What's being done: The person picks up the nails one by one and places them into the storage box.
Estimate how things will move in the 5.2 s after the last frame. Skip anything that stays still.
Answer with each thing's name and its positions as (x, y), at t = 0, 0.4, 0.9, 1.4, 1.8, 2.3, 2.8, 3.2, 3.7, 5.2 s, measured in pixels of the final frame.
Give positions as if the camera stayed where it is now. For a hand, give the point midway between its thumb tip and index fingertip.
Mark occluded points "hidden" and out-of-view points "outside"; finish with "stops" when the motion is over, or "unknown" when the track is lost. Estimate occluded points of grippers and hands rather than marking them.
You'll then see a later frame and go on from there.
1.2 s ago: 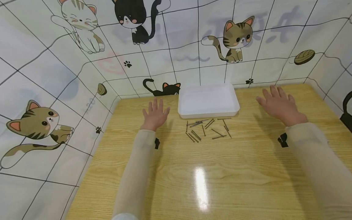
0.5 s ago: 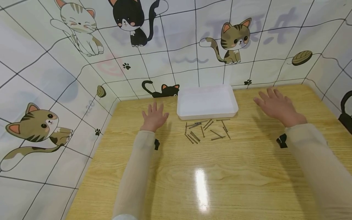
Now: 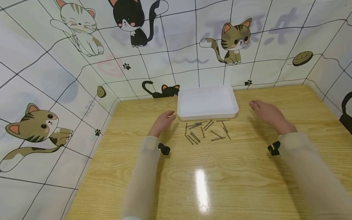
dark metal nail: (224, 126) (224, 126) (224, 126) (224, 126) (224, 126) (224, 126) (222, 126) (222, 126) (221, 126) (218, 100)
right hand: (253, 102) (243, 109) (239, 110) (238, 113) (236, 122) (227, 130) (228, 130) (227, 130) (226, 128) (220, 97)

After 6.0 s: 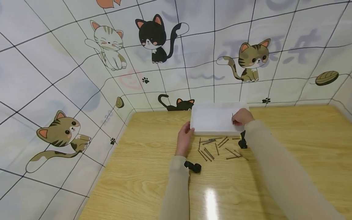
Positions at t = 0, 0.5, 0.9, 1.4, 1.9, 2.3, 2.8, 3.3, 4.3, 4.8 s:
right hand: (236, 121) (237, 120) (234, 116) (235, 116) (236, 125) (238, 132) (240, 136) (240, 142) (239, 154) (239, 154)

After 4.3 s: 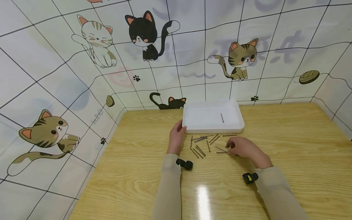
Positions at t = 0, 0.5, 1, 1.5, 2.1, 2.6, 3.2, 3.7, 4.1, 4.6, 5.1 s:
dark metal nail: (223, 152) (223, 149) (224, 147) (229, 141) (230, 132) (230, 124) (228, 114) (226, 116) (226, 119) stops
right hand: (229, 150) (230, 151) (229, 148) (230, 142) (232, 133) (231, 122) (230, 112) (228, 114) (228, 117) stops

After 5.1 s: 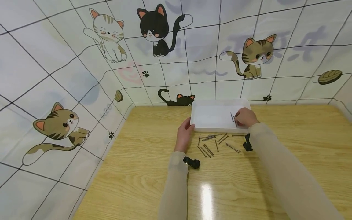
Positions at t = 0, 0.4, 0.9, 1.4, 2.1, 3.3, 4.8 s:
dark metal nail: (235, 122) (238, 121) (247, 123) stops
dark metal nail: (239, 135) (239, 135) (239, 135) (239, 135) (239, 135) (239, 135) (240, 144)
right hand: (239, 119) (240, 113) (242, 114) (239, 120) (239, 126) (237, 136) (242, 143)

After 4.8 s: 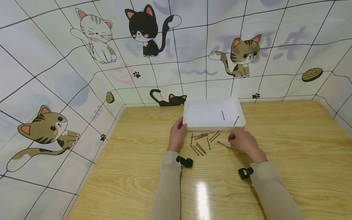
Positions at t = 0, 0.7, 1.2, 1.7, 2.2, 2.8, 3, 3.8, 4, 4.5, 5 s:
dark metal nail: (230, 141) (232, 142) (233, 140) (233, 139) (232, 139) (231, 140) (231, 137) (227, 120) (226, 116) (227, 113) (228, 115)
right hand: (232, 140) (234, 143) (236, 140) (236, 140) (236, 140) (234, 140) (234, 137) (229, 121) (227, 117) (230, 111) (231, 114)

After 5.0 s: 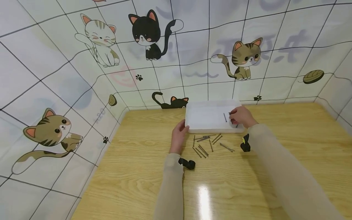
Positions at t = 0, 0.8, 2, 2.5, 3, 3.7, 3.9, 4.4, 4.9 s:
right hand: (233, 116) (235, 122) (227, 113) (226, 116) (229, 126) (234, 128) (235, 129) (229, 138) (228, 142)

